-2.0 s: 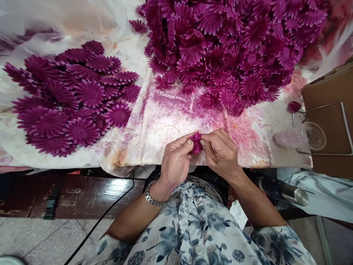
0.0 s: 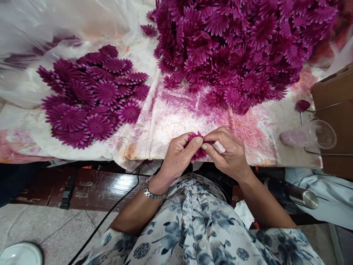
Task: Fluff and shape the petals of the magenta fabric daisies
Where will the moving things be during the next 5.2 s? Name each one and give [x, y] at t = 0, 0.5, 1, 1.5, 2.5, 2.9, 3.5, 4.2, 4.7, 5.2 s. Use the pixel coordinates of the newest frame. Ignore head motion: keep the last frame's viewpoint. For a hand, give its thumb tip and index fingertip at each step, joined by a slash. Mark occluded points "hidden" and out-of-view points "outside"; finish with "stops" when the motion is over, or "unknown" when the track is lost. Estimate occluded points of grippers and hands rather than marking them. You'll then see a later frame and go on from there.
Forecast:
magenta fabric daisy stack: [197, 146] [195, 146] [199, 144] [201, 142] [196, 143] [196, 138] [199, 142] [199, 142] [201, 138] [200, 141]
left hand: [201, 140]/[200, 149] [203, 148]/[208, 139] [202, 146]/[206, 140] [206, 141]/[206, 141] [205, 143]/[202, 148] [203, 141]/[200, 142] [205, 143]/[207, 144] [204, 141]/[207, 148] [201, 138]/[201, 147] [207, 139]/[206, 148]
right hand: [203, 144]/[203, 143] [200, 145]/[198, 143] [200, 145]/[200, 145] [210, 137]/[202, 139] [205, 138]/[204, 145] [253, 84]/[261, 69] [205, 137]/[202, 139] [202, 140]/[202, 141] [253, 90]/[255, 82] [206, 136]/[204, 141]

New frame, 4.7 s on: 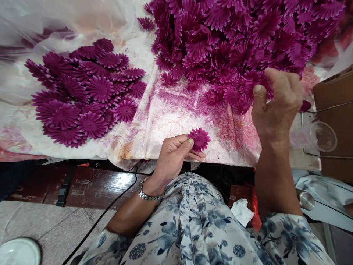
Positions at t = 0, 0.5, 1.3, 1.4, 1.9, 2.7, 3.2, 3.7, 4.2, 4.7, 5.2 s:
magenta fabric daisy stack: [199, 139] [198, 143] [191, 138] [192, 137] [193, 139] [199, 153] [196, 141] [200, 137] [202, 141] [206, 141] [196, 140]
magenta fabric daisy: hidden hidden [205, 133] [232, 107] hidden hidden hidden hidden hidden hidden hidden
left hand: [199, 139]/[199, 148] [205, 140]/[204, 149] [190, 138]/[192, 142] [189, 137]/[192, 141] [200, 136]/[195, 141] [196, 133]/[197, 158] [202, 142]/[199, 143] [206, 141]/[202, 141] [197, 136]/[193, 133] [205, 144]/[203, 132] [199, 136]/[195, 135]
right hand: [255, 91]/[257, 82] [204, 138]/[202, 142] [216, 131]/[210, 136] [247, 105]/[238, 108] [211, 135]/[206, 129] [203, 147]/[201, 145] [208, 143]/[207, 140] [210, 140]/[209, 140] [214, 141]/[207, 136] [216, 141]/[210, 140] [217, 142]/[216, 143]

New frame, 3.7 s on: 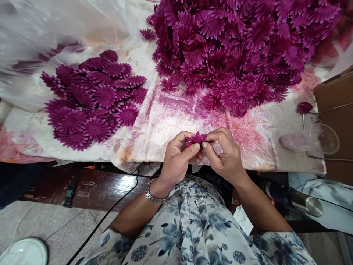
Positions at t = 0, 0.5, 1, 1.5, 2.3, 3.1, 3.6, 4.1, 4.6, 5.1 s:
magenta fabric daisy stack: [196, 140] [199, 143] [202, 143] [192, 142] [184, 144] [199, 140] [200, 137] [193, 135] [195, 140] [188, 144]
magenta fabric daisy: hidden hidden hidden [209, 142] [217, 141] [215, 145] [214, 138] [239, 106] hidden hidden
left hand: [202, 144]/[198, 143] [192, 139]/[189, 136] [201, 146]/[199, 134] [195, 139]/[191, 138] [186, 143]/[189, 140] [200, 136]/[196, 141] [204, 138]/[203, 139] [198, 131]/[195, 124] [198, 133]/[195, 135] [196, 135]/[188, 137]
right hand: [206, 143]/[205, 143] [210, 144]/[203, 138] [212, 143]/[207, 143] [213, 144]/[212, 145] [216, 141]/[218, 132] [212, 152]/[211, 136] [208, 140]/[205, 141] [236, 105]/[231, 93] [204, 142]/[201, 132] [191, 145]/[195, 138]

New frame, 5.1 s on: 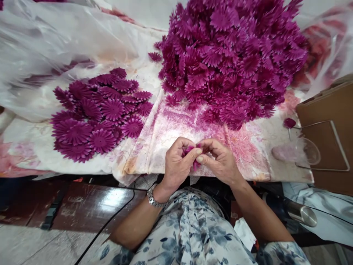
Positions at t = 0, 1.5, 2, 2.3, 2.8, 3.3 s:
magenta fabric daisy stack: hidden hidden [56, 98] [33, 103] [167, 139] [193, 145]
left hand: [200, 148]/[193, 149] [106, 129]/[117, 125] [52, 102]/[63, 92] [23, 101]/[29, 100] [163, 139]/[156, 144] [182, 124]/[198, 132]
right hand: [196, 157]/[198, 150] [216, 130]/[215, 133] unknown

